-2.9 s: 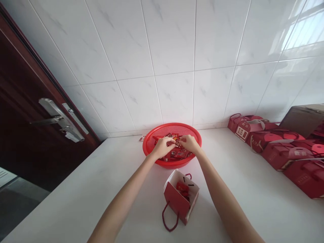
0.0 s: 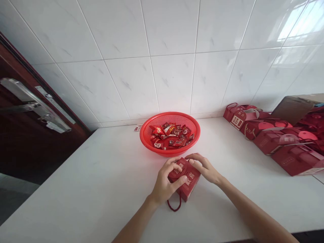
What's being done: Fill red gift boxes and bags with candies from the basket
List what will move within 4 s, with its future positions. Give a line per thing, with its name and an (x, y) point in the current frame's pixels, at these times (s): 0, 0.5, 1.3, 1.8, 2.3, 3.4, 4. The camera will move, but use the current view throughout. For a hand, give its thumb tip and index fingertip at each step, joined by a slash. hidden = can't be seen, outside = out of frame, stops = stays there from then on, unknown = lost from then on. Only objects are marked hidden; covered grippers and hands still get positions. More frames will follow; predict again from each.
red gift box with red cord handles: (184, 178) (183, 179) (183, 179) (190, 181) (198, 180) (235, 133) (245, 130)
left hand: (186, 176)/(182, 173) (176, 171)/(179, 163) (165, 176)/(168, 160) (184, 165)/(192, 152) (198, 170)/(200, 148) (157, 175)/(160, 173) (153, 182)/(155, 180)
right hand: (189, 159)/(184, 162) (191, 172)/(186, 166) (188, 171)/(185, 166) (191, 159)/(185, 156) (197, 160)/(193, 162) (240, 122)/(235, 121) (234, 132)/(236, 125)

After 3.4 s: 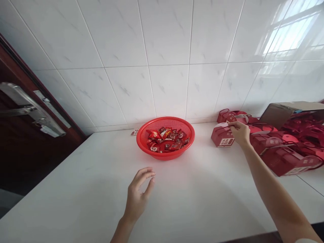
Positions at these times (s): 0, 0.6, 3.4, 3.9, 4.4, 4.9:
red gift box with red cord handles: (223, 136) (232, 133) stops
left hand: (153, 178)/(156, 176) (149, 185)/(151, 184) unknown
right hand: (231, 127)/(226, 125) (226, 136)/(227, 129) (198, 154)/(196, 156) (196, 155)/(195, 157) (187, 163)/(186, 166) (188, 167)/(177, 161)

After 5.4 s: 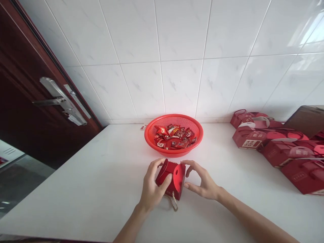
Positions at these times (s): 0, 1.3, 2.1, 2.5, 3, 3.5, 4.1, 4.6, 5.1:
red gift box with gold rope handles: (171, 180) (173, 188) (170, 185) (165, 183) (166, 179) (171, 179) (177, 183) stops
left hand: (168, 174)/(164, 161) (174, 170)/(172, 170) (164, 161)/(171, 163) (168, 162)/(177, 164) (164, 170)/(174, 159) (157, 182)/(165, 157) (160, 184)/(167, 160) (166, 156)/(170, 149) (161, 130)/(165, 128)
right hand: (184, 184)/(182, 164) (173, 173)/(172, 172) (172, 177)/(171, 178) (167, 190)/(169, 194) (169, 187)/(179, 189) (182, 184)/(181, 186) (192, 206)/(186, 198) (186, 149)/(183, 150) (181, 135)/(180, 137)

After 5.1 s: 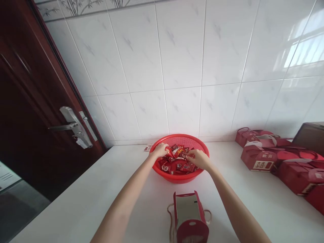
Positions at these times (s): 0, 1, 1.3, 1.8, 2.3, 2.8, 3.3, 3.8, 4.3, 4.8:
left hand: (166, 152)/(169, 148) (167, 153)/(170, 153) (168, 161)/(171, 155) (169, 157)/(171, 158) (172, 161)/(174, 157) (169, 162)/(171, 161) (173, 154)/(172, 155) (177, 161)/(176, 158) (176, 164)/(179, 159) (174, 151)/(179, 150)
right hand: (187, 157)/(186, 159) (186, 157)/(186, 158) (186, 162)/(179, 153) (187, 162)/(186, 165) (185, 164)/(186, 165) (186, 163)/(186, 165) (186, 163)/(186, 165) (186, 164)/(187, 165) (187, 164)/(187, 165) (187, 159)/(187, 158)

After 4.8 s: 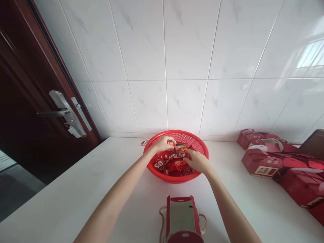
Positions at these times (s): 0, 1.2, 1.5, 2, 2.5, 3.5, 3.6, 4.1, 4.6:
handful of red wrapped candies: hidden (181, 145) (181, 148) (180, 147) (181, 144) (182, 156) (182, 155) (185, 158) (187, 150)
red wrapped candy: hidden hidden hidden hidden hidden hidden hidden (182, 148) (178, 138)
left hand: (172, 147)/(177, 146) (181, 157)/(181, 141) (182, 160)/(182, 150) (179, 153)/(182, 151) (187, 151)/(186, 150) (180, 153)/(179, 150) (182, 154)/(180, 151) (185, 157)/(181, 154) (182, 146)/(183, 143)
right hand: (185, 158)/(185, 156) (185, 159)/(184, 159) (185, 159)/(184, 159) (185, 157)/(184, 153) (190, 156)/(187, 156) (185, 156)/(186, 157) (185, 156)/(186, 158) (185, 157)/(185, 158) (186, 154)/(187, 148)

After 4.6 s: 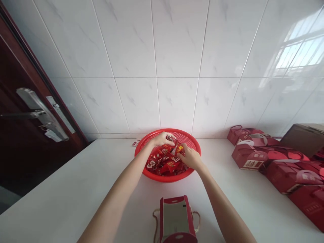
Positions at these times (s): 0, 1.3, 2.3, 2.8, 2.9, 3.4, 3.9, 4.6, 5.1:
handful of red wrapped candies: (180, 150) (180, 146) (183, 145) stops
red wrapped candy: hidden hidden hidden hidden hidden hidden (170, 152) (170, 141) (176, 143)
left hand: (175, 146)/(176, 143) (180, 147)/(179, 141) (182, 149)/(181, 150) (163, 154)/(167, 154) (162, 156)/(166, 156) (168, 159)/(167, 156) (169, 159)/(170, 158) (176, 145)/(175, 138) (182, 148)/(182, 144)
right hand: (179, 154)/(180, 148) (178, 151)/(180, 153) (180, 144)/(184, 148) (182, 144)/(185, 146) (182, 145)/(185, 147) (181, 145)/(187, 150) (182, 146)/(189, 150) (182, 144)/(188, 149) (181, 145)/(184, 148)

